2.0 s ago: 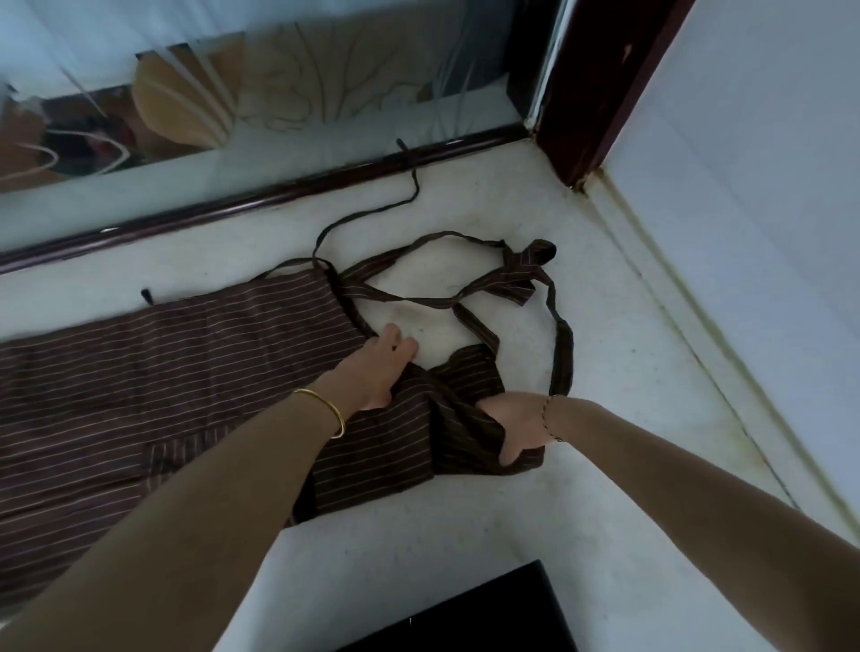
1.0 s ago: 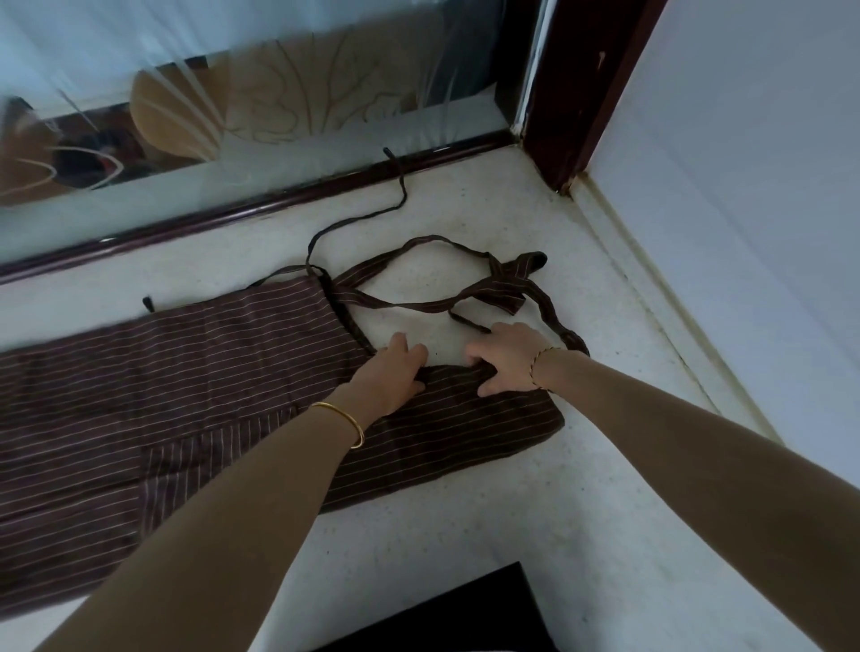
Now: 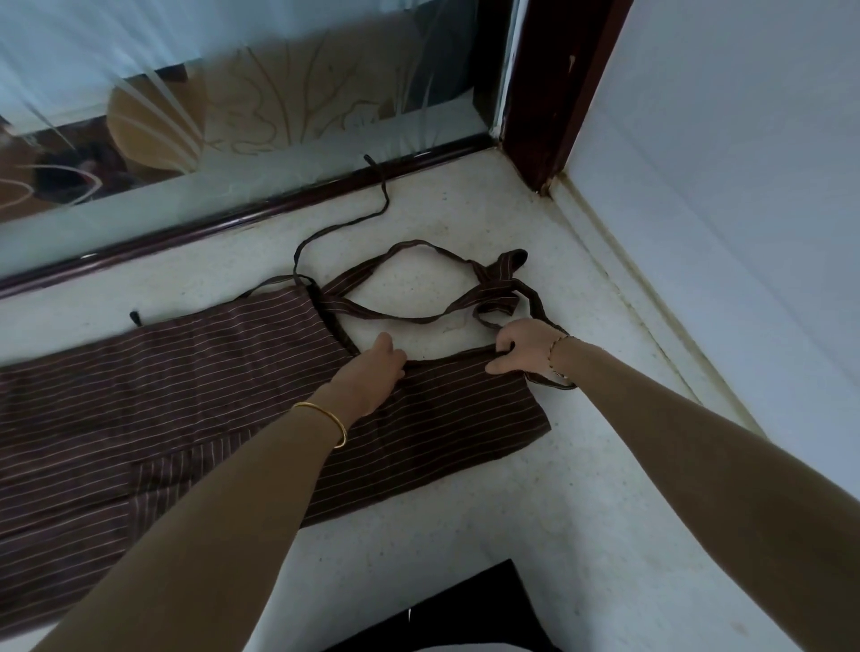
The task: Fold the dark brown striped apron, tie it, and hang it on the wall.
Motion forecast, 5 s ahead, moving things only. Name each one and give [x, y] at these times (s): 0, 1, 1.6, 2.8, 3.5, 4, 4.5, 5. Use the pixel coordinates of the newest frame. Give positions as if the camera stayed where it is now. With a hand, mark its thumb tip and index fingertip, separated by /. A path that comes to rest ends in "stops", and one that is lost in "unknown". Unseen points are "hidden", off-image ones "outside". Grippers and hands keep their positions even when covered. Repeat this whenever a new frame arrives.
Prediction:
dark brown striped apron: [249, 401] [264, 400] [270, 404] [259, 326] [338, 411] [274, 420] [248, 440] [229, 429]
left hand: [388, 367]/[391, 366] [387, 359]/[396, 328] [445, 392]/[462, 356] [476, 256]/[485, 233] [479, 179]/[481, 149] [422, 250]/[432, 226] [334, 451]/[337, 431] [380, 432]/[389, 394]
right hand: [487, 368]/[501, 362] [514, 346]/[510, 330] [548, 381]/[542, 380] [530, 282]/[529, 276] [560, 205]/[552, 208] [458, 268]/[459, 227] [430, 436]/[423, 409] [426, 422]/[440, 415]

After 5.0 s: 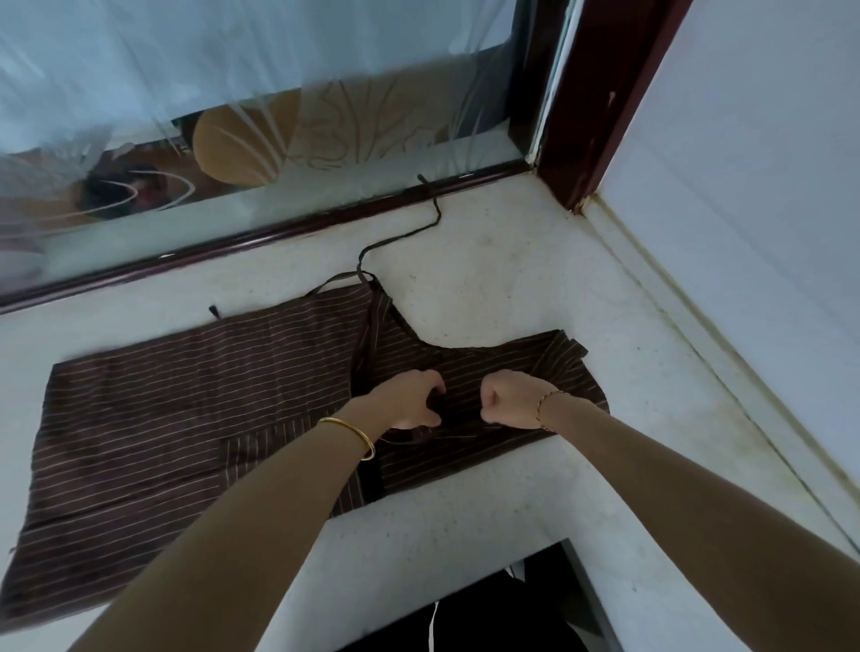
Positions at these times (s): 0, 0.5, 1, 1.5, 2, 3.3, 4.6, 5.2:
dark brown striped apron: [302, 410] [322, 432] [327, 439] [338, 421] [291, 403] [324, 425] [291, 422] [282, 419]
left hand: [440, 417]/[446, 384] [428, 385]/[435, 389] [375, 352]/[336, 338] [395, 324]/[403, 314] [416, 352]/[376, 333] [358, 325]/[333, 320] [392, 424]/[393, 400] [332, 537]/[326, 491]
right hand: [483, 408]/[493, 404] [501, 405]/[510, 393] [422, 404]/[415, 404] [416, 403]/[413, 404] [403, 417]/[405, 409] [412, 404]/[418, 405] [451, 414]/[457, 404] [373, 449]/[366, 442]

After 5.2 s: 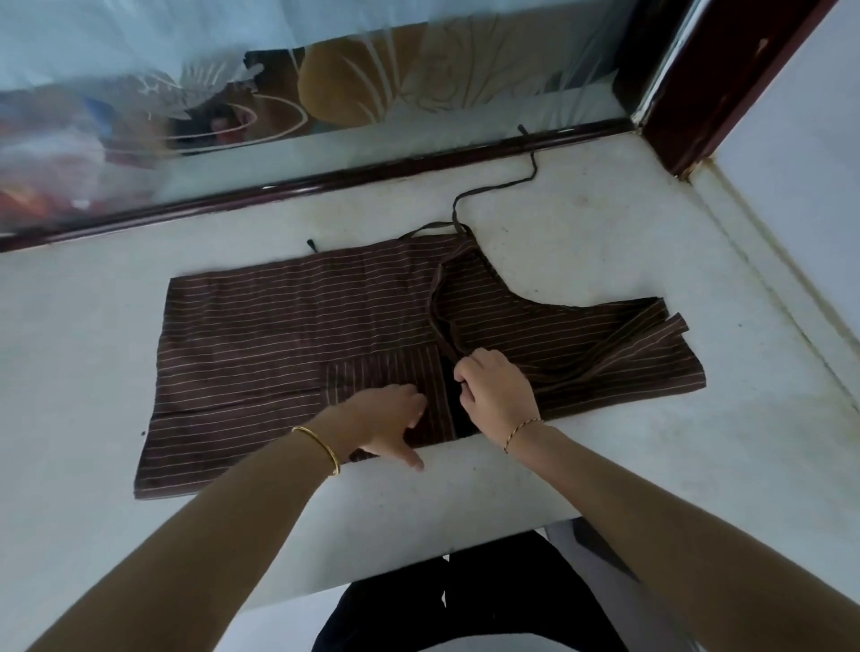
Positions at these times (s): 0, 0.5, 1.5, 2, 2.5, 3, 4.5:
dark brown striped apron: [383, 350] [372, 353] [376, 364] [393, 348] [389, 328] [387, 326] [396, 322]
left hand: [424, 462]/[417, 422] [410, 420]/[411, 418] [272, 421]/[293, 416] [258, 364]/[268, 361] [245, 317]/[243, 318] [246, 310]/[253, 290] [496, 315]/[489, 269]
right hand: [465, 389]/[460, 381] [435, 427]/[445, 383] [477, 362]/[468, 369] [462, 305]/[452, 316] [419, 276]/[424, 283] [419, 279]/[415, 270] [602, 284]/[658, 263]

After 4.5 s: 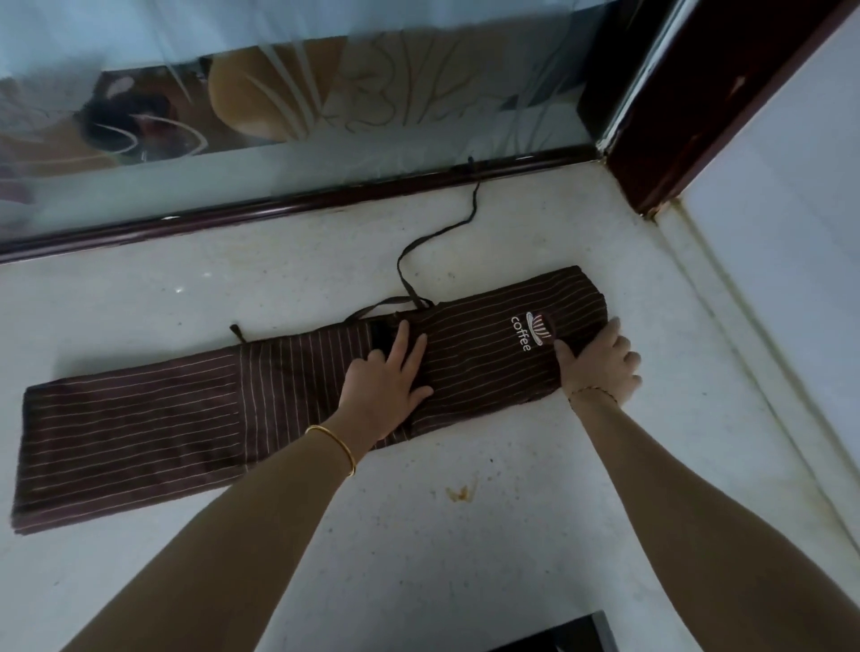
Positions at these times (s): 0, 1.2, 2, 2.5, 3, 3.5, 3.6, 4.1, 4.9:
dark brown striped apron: [320, 390] [273, 413] [271, 413] [271, 410] [291, 418] [282, 408] [277, 414] [271, 416] [290, 411]
left hand: [436, 384]/[429, 328] [302, 354]/[300, 343] [281, 379]/[297, 366] [275, 413]/[297, 396] [354, 335]/[366, 307] [324, 253]/[337, 233] [336, 306]/[340, 299] [300, 409]/[295, 409] [80, 470]/[27, 473]
right hand: [558, 343]/[619, 322] [420, 356]/[416, 320] [366, 378]/[381, 331] [354, 392]/[367, 340] [355, 400]/[366, 348] [357, 399]/[368, 346] [356, 399]/[368, 346] [367, 388]/[380, 343] [140, 475]/[133, 408]

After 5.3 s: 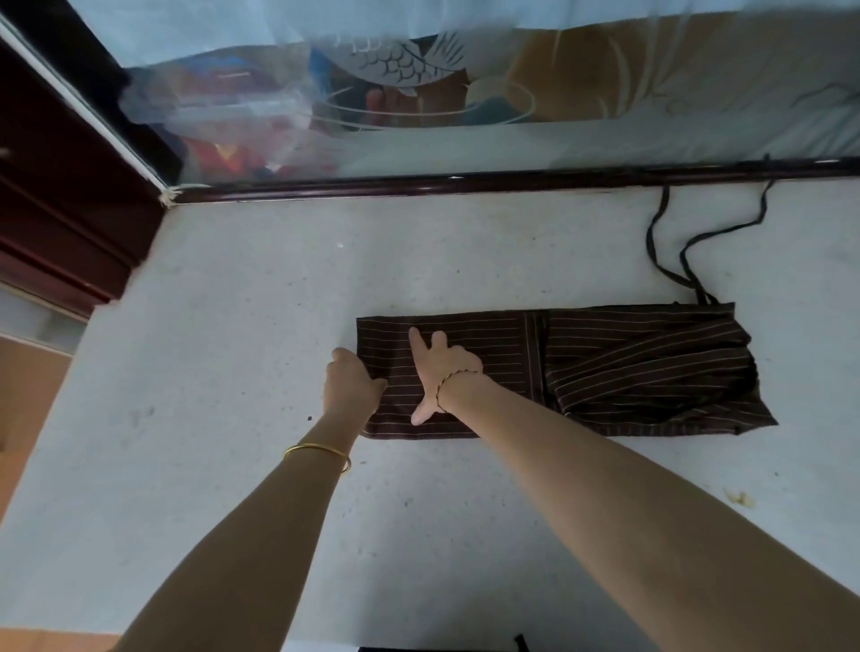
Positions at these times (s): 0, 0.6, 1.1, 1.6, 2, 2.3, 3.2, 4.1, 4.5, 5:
dark brown striped apron: [554, 372] [574, 369] [580, 372] [603, 373] [631, 389] [679, 417] [682, 419] [692, 399] [689, 394] [701, 394]
left hand: [382, 380]/[353, 363] [436, 382]/[412, 329] [421, 370]/[403, 354] [472, 361]/[464, 349] [487, 370]/[510, 303] [586, 440]/[597, 422] [572, 501]/[587, 464] [621, 411]/[607, 380] [613, 456]/[627, 419] [638, 416]/[651, 391]
right hand: [412, 422]/[414, 323] [452, 346]/[449, 335] [462, 376]/[468, 355] [444, 384]/[446, 390] [546, 419]/[545, 424] [650, 482]/[636, 469] [693, 511]/[721, 505] [734, 477]/[730, 491] [727, 464]/[732, 476] [715, 481]/[730, 462]

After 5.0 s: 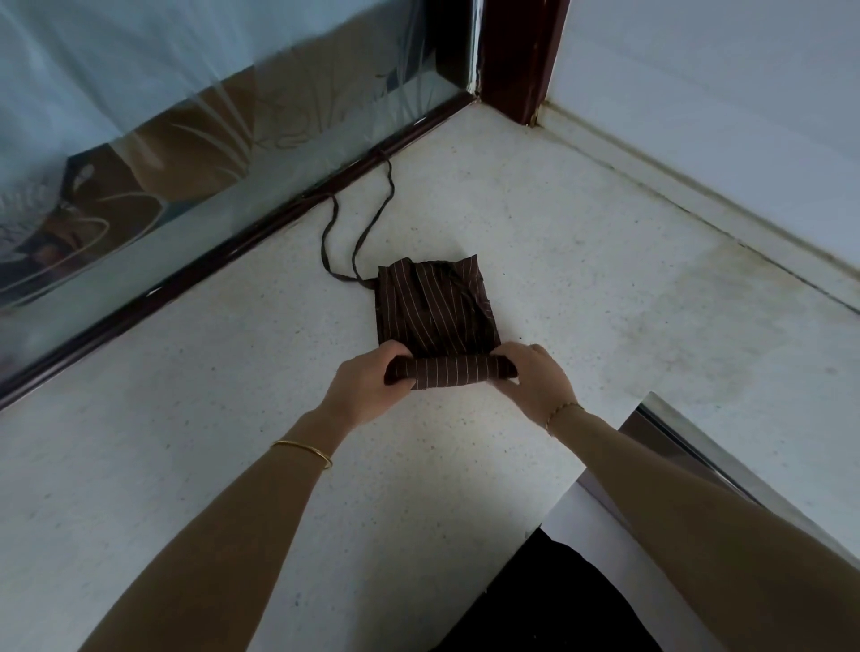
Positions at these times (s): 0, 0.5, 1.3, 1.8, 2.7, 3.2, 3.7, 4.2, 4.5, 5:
dark brown striped apron: [438, 327] [433, 358] [423, 366] [409, 382] [448, 386] [448, 324] [428, 288] [411, 256] [376, 238] [410, 314]
left hand: [413, 374]/[410, 350] [403, 369]/[381, 349] [393, 387]/[383, 363] [381, 362]/[358, 363] [379, 348]/[381, 337] [365, 301]/[376, 311] [425, 266]/[397, 263] [414, 235]/[400, 233] [372, 226]/[376, 227] [415, 285]/[400, 272]
right hand: [488, 376]/[489, 355] [478, 358]/[507, 348] [475, 368]/[472, 351] [418, 368]/[416, 335] [429, 382]/[426, 365] [432, 305]/[422, 300] [411, 257]/[407, 256] [439, 193]/[416, 228] [424, 233]/[427, 239] [389, 249]/[393, 245]

